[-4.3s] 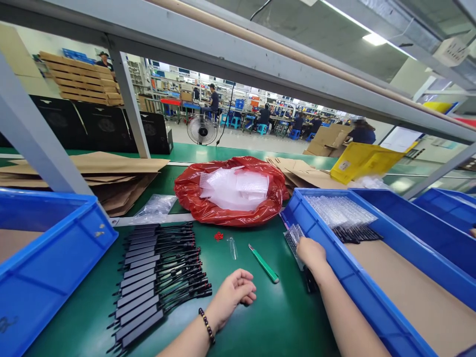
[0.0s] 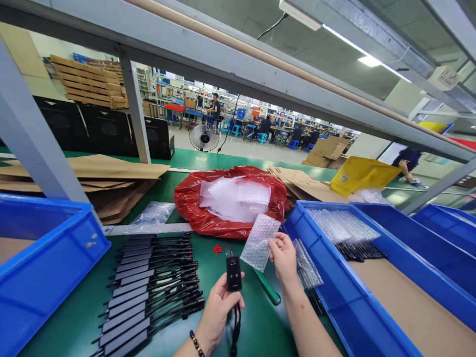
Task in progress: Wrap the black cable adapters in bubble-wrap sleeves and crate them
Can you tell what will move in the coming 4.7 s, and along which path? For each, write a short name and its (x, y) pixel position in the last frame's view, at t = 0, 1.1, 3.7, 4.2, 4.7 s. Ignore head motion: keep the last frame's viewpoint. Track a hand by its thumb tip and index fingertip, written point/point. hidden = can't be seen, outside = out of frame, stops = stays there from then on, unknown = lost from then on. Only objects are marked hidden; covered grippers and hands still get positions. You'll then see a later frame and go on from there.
black cable adapter: (234, 275) (249, 286) (239, 274) (238, 277) (239, 279)
bubble-wrap sleeve: (260, 242) (263, 243) (225, 268) stops
left hand: (244, 290)/(242, 275) (252, 302)/(252, 297) unknown
right hand: (268, 238)/(274, 236) (268, 246)/(269, 259) (237, 263)/(232, 266) (232, 274)/(235, 268) (234, 274)/(235, 272)

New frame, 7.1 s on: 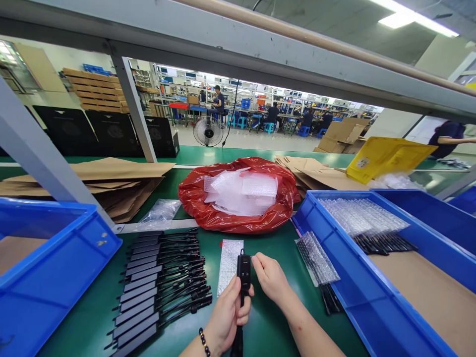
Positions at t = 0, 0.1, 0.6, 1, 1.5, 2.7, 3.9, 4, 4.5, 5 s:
black cable adapter: (244, 272) (244, 272) (224, 268) (243, 272) (266, 302) (251, 281) (240, 278) (241, 276) (315, 261) (313, 259)
bubble-wrap sleeve: (229, 266) (229, 266) (229, 266) (229, 266) (230, 273) (255, 252) (241, 271) (243, 271) (317, 253) (313, 250)
green utility knife: hidden hidden hidden (276, 247) (289, 257) (289, 257) (289, 257) (289, 257) (289, 254) (270, 255)
left hand: (242, 275)/(250, 284) (243, 276)/(250, 286) (230, 272)/(233, 275) (248, 287)/(249, 281) (263, 328)/(269, 315) (253, 294)/(250, 264) (251, 282)/(251, 270) (251, 282)/(250, 270) (259, 294)/(261, 293) (261, 296)/(261, 295)
right hand: (253, 256)/(258, 272) (251, 256)/(258, 272) (251, 247)/(257, 260) (266, 243)/(274, 242) (238, 275)/(244, 277) (262, 266)/(266, 279) (243, 273)/(249, 285) (247, 272)/(252, 288) (300, 257)/(302, 258) (310, 255)/(311, 255)

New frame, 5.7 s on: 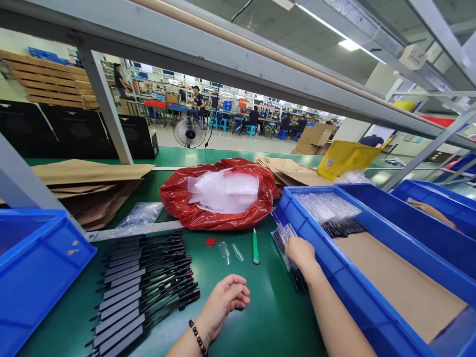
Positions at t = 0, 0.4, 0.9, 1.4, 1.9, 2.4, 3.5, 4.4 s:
stack of bubble-wrapped adapters: (286, 248) (288, 247) (278, 259) (276, 294) (252, 297) (252, 309) (248, 312) (275, 303)
left hand: (244, 284)/(244, 285) (245, 283)/(245, 284) (244, 282)/(243, 281) (250, 301)/(244, 267) (242, 309)/(243, 274) (233, 326)/(237, 294) outside (246, 320)/(240, 281)
right hand: (286, 243)/(289, 246) (281, 245)/(291, 232) (276, 265)/(279, 236) (273, 313)/(258, 268) (266, 311)/(253, 270) (264, 310)/(255, 268) (259, 304)/(258, 265) (263, 281)/(254, 264)

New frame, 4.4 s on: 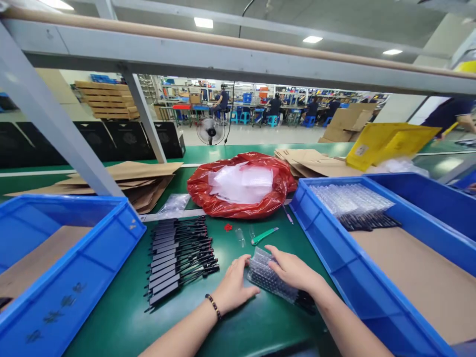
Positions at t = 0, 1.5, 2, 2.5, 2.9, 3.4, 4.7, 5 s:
stack of bubble-wrapped adapters: (274, 276) (362, 209) (325, 210) (321, 213) (316, 207) (317, 203) (322, 205) (323, 204)
right hand: (270, 262)/(264, 247) (381, 227)/(364, 208) (325, 206)/(320, 200) (316, 206)/(313, 206) (314, 202)/(312, 199) (320, 206)/(318, 208) (340, 218)/(332, 219) (330, 209)/(331, 213)

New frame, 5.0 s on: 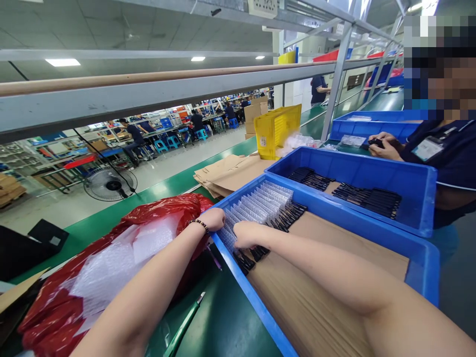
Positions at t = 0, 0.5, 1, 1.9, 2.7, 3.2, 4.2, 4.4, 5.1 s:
left hand: (219, 225)/(223, 228) (219, 223)/(227, 223) (219, 222)/(223, 225) (224, 225)/(225, 222) (224, 235)/(225, 235) (223, 235)/(231, 232) (224, 223)/(232, 223) stops
right hand: (238, 248)/(244, 248) (234, 223)/(232, 222) (231, 229)/(228, 228) (252, 261)/(252, 258) (249, 252)/(243, 247) (252, 265)/(252, 259) outside outside outside

